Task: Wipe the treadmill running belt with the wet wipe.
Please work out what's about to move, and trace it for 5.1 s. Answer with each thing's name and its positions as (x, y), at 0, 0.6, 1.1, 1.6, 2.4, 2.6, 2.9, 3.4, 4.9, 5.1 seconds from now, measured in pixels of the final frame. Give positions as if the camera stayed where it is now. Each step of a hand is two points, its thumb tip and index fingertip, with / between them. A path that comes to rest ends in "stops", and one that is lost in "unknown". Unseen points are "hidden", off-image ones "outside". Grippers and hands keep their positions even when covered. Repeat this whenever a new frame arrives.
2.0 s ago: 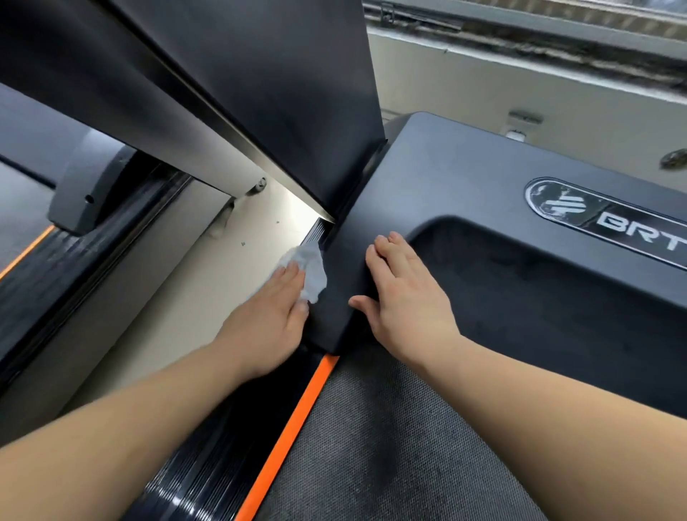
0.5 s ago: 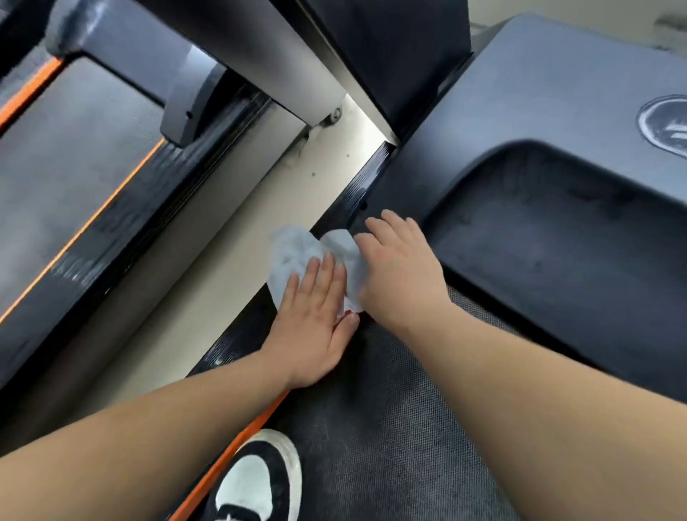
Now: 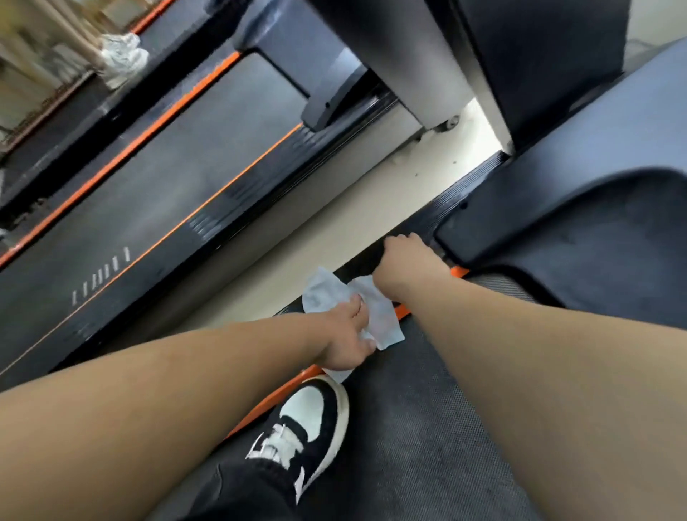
white wet wipe: (352, 315) (348, 301) (306, 324) (340, 302) (325, 318) (326, 313) (381, 270) (405, 253) (337, 303) (312, 321)
left hand: (374, 339)/(367, 301) (358, 335)/(372, 299) (312, 337)/(316, 333) (377, 325)/(365, 277) (345, 339)/(351, 291) (364, 346)/(351, 285) (424, 289)/(411, 238) (454, 286)/(429, 223) (369, 341)/(366, 282) (344, 363)/(342, 303)
right hand: (388, 268)/(387, 256) (407, 283)/(399, 256) (381, 305)/(394, 274) (383, 298)/(402, 249) (414, 315)/(416, 252) (413, 295)/(413, 255) (455, 259)/(454, 241) (453, 259)/(466, 234) (344, 327)/(353, 306) (322, 320)/(327, 310)

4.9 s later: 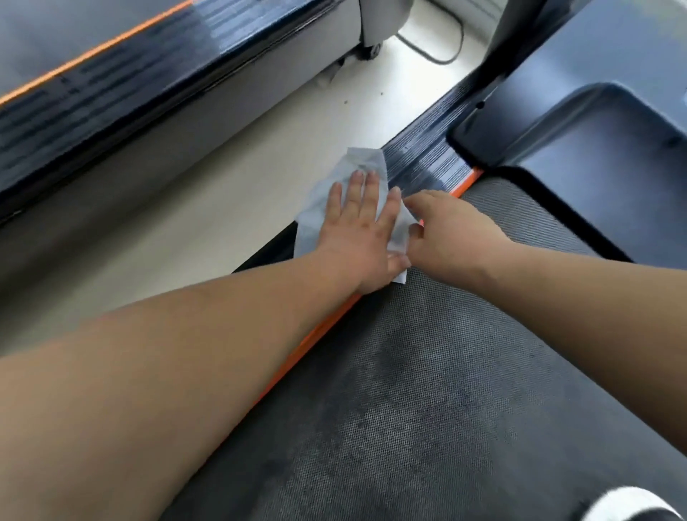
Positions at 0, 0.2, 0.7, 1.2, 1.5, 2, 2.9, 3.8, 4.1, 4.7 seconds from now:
white wet wipe: (354, 215) (331, 238) (207, 366) (195, 405) (198, 389) (141, 441) (114, 466) outside outside outside
left hand: (407, 250)/(393, 185) (388, 277)/(374, 209) (274, 390)/(238, 314) (216, 413)/(153, 337) (271, 398)/(198, 312) (215, 453)/(137, 357) (189, 467)/(109, 376) outside outside/(14, 475) outside
right hand: (408, 227)/(401, 207) (371, 226)/(364, 216) (231, 268)/(234, 254) (223, 290)/(223, 278) (211, 289)/(221, 275) (163, 317)/(151, 304) (151, 360)/(150, 345) (63, 515)/(76, 476) (36, 501)/(52, 486) outside

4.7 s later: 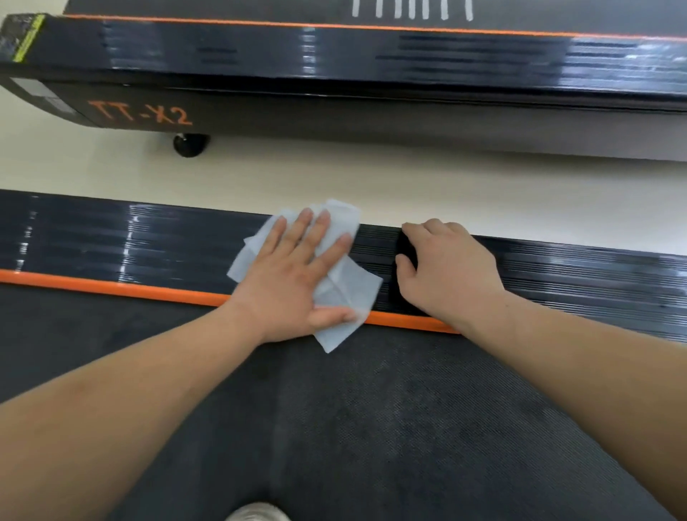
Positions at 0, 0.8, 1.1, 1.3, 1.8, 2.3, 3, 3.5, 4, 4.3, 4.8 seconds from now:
white wet wipe: (311, 272) (387, 300) (257, 282) (171, 265) (286, 273) (370, 276) (333, 276) (338, 285) (328, 271) (282, 273) (93, 233)
left hand: (352, 305)/(342, 229) (426, 325)/(423, 265) (281, 298)/(283, 245) (212, 270)/(196, 224) (333, 280)/(316, 225) (414, 289)/(405, 232) (369, 277)/(335, 227) (323, 336)/(294, 271) (351, 269)/(330, 220) (297, 286)/(289, 231) (106, 236)/(87, 203)
right hand: (403, 251)/(409, 232) (424, 244)/(409, 225) (308, 256)/(312, 235) (270, 260)/(277, 231) (357, 224)/(345, 209) (402, 229)/(398, 214) (397, 248)/(407, 250) (368, 257)/(335, 244) (341, 212)/(320, 193) (273, 211)/(267, 197) (140, 220)/(145, 211)

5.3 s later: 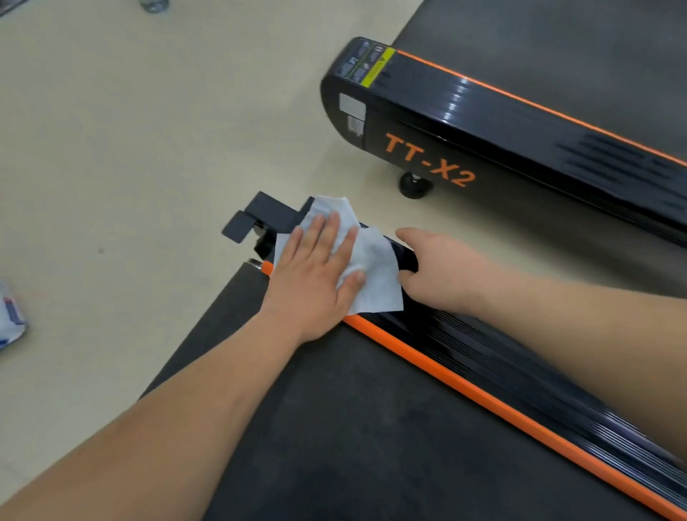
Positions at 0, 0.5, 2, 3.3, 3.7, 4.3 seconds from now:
white wet wipe: (340, 258) (327, 238) (419, 255) (399, 282) (444, 328) (401, 297)
left hand: (357, 270)/(347, 225) (328, 241)/(313, 204) (503, 285)/(472, 292) (431, 303)/(415, 254) (461, 340)/(470, 288) (426, 292)/(400, 236)
right hand: (400, 271)/(399, 245) (377, 299)/(376, 239) (577, 308)/(554, 296) (489, 321)/(482, 300) (491, 316)/(490, 313) (481, 319)/(484, 275)

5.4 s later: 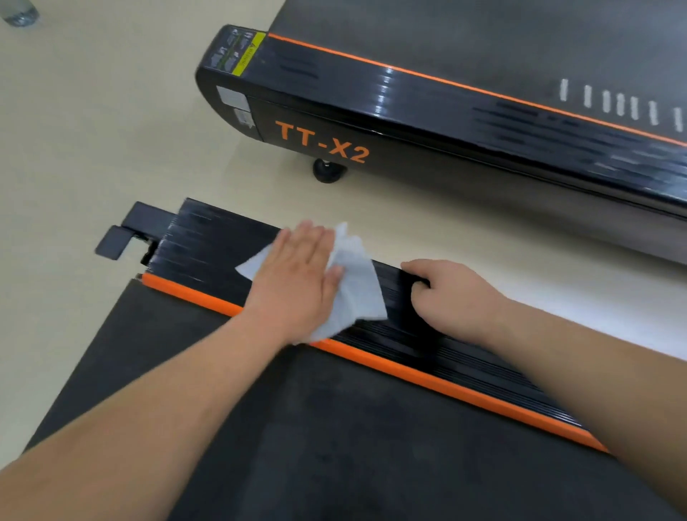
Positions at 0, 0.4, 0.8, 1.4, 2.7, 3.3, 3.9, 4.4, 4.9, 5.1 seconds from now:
white wet wipe: (324, 284) (470, 323) (483, 327) (312, 300) (497, 338) (540, 400) outside outside outside outside
left hand: (333, 262)/(321, 243) (508, 300)/(479, 303) (504, 289)/(463, 305) (305, 279)/(294, 237) (535, 310)/(497, 307) (568, 406)/(568, 365) outside outside outside outside
right hand: (426, 288)/(401, 274) (541, 301)/(523, 277) (551, 309)/(544, 285) (385, 282)/(398, 282) (578, 335)/(549, 334) (659, 393)/(631, 375) outside outside outside outside

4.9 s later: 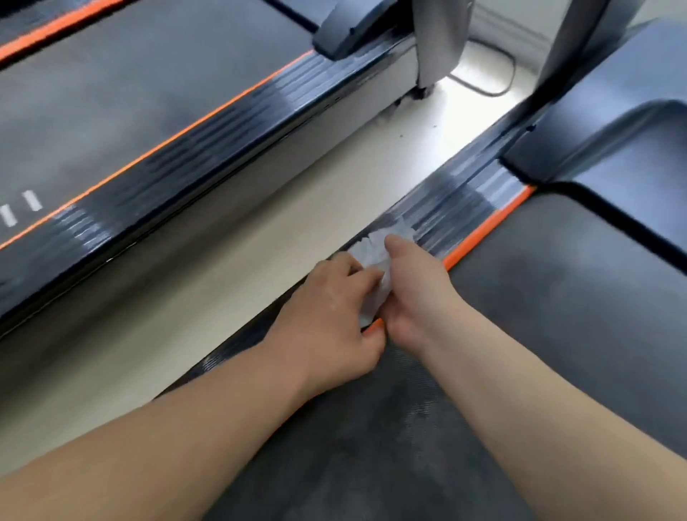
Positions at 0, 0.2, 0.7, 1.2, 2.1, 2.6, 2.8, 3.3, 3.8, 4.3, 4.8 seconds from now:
white wet wipe: (376, 263) (439, 272) (679, 519) outside outside outside outside outside outside outside outside
left hand: (380, 326)/(382, 289) (434, 313)/(435, 313) outside outside outside outside outside outside outside outside outside
right hand: (381, 241)/(361, 247) (448, 249)/(418, 253) (685, 437)/(632, 422) outside outside outside outside outside outside outside outside

